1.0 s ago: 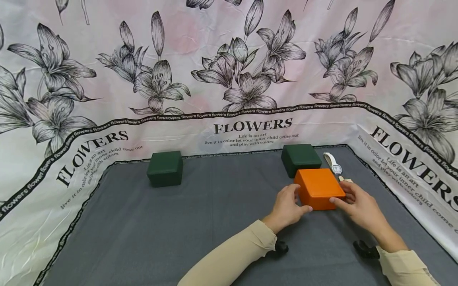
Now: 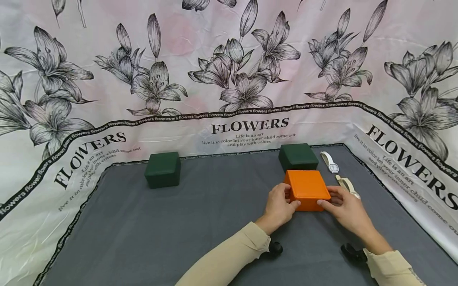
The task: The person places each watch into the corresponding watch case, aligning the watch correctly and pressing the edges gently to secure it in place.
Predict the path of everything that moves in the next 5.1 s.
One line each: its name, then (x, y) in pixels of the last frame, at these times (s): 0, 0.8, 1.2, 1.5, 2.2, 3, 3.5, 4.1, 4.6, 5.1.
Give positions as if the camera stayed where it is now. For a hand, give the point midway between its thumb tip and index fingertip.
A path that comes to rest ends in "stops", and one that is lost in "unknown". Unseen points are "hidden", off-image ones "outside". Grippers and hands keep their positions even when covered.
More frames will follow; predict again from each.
orange watch box: (308, 191) (265, 191) (248, 191) (242, 192) stops
left hand: (298, 194) (257, 196) (240, 196) (234, 199) stops
right hand: (323, 193) (280, 194) (263, 195) (258, 194) (254, 193) (252, 181) (252, 175) (250, 174) (252, 173) (251, 165)

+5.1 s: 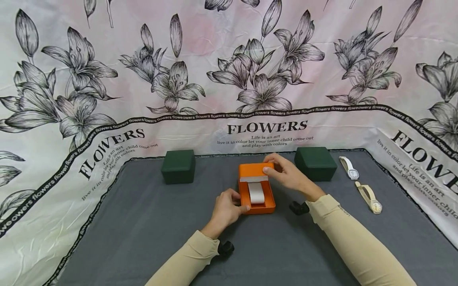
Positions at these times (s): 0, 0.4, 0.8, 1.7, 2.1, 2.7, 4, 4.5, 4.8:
left hand: (248, 202) (249, 202) (249, 202) (252, 195) (260, 193) (262, 192) (260, 193) (261, 196) (260, 197)
right hand: (267, 167) (266, 163) (264, 155) (292, 169) (331, 180) (363, 188) (375, 201) stops

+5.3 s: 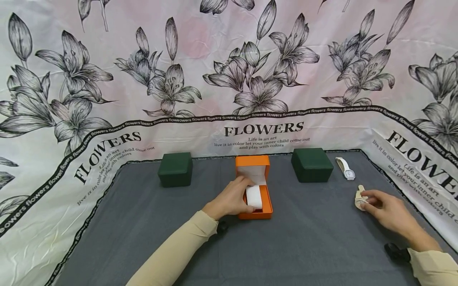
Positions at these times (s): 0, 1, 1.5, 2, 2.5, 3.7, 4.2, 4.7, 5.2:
cream-strap watch with round dial: (361, 199) (304, 192) (273, 191) (261, 195) (260, 198) (256, 194) (259, 194) (256, 198) (259, 203)
left hand: (258, 197) (258, 196) (261, 201) (257, 199) (253, 196) (248, 191) (251, 194) (250, 193) (253, 197)
right hand: (361, 198) (309, 192) (282, 193) (269, 196) (267, 197) (262, 196) (266, 198) stops

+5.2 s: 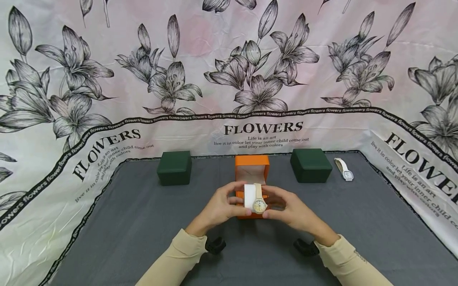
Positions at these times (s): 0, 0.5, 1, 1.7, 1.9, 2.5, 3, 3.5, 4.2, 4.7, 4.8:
white watch pillow: (252, 197) (253, 200) (254, 202) stops
left hand: (253, 196) (253, 198) (255, 201) (258, 203) stops
right hand: (264, 199) (265, 200) (264, 201) (261, 202) (261, 202) (260, 208) (260, 205) (259, 209) (260, 205) stops

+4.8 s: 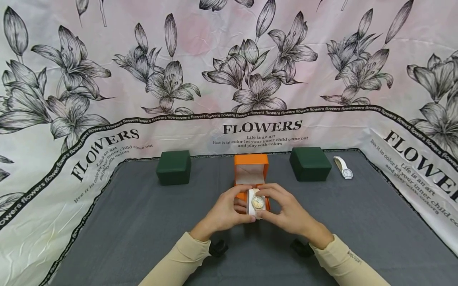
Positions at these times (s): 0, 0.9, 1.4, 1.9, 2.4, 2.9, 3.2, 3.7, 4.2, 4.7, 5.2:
orange watch box: (252, 184) (252, 184) (252, 184) (252, 184) (253, 186) (252, 185) (253, 185) (254, 193) stops
cream-strap watch with round dial: (258, 203) (255, 197) (253, 194) (252, 196) (253, 199) (253, 199) (253, 199) (253, 199) (253, 199) hidden hidden
left hand: (258, 202) (255, 197) (254, 195) (255, 197) (248, 199) (245, 201) stops
right hand: (259, 203) (260, 199) (257, 196) (258, 197) (267, 179) (266, 157) (266, 159) (269, 177) (270, 191) (270, 199) (271, 199)

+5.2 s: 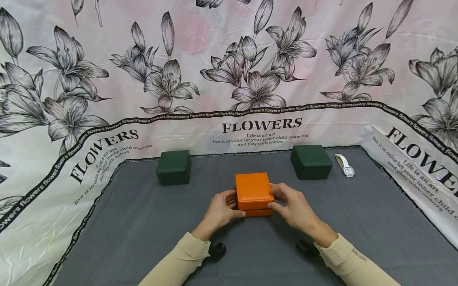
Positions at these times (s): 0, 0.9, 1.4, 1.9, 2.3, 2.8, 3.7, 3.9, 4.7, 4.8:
orange watch box: (254, 195) (245, 186) (232, 171) (231, 163) stops
left hand: (245, 201) (237, 191) (225, 176) (225, 168) (225, 166) (257, 170) (295, 172) (299, 172) (305, 167) (305, 167)
right hand: (272, 198) (260, 187) (247, 171) (245, 165) (254, 169) (284, 175) (332, 165) (333, 161) (329, 164) (329, 164)

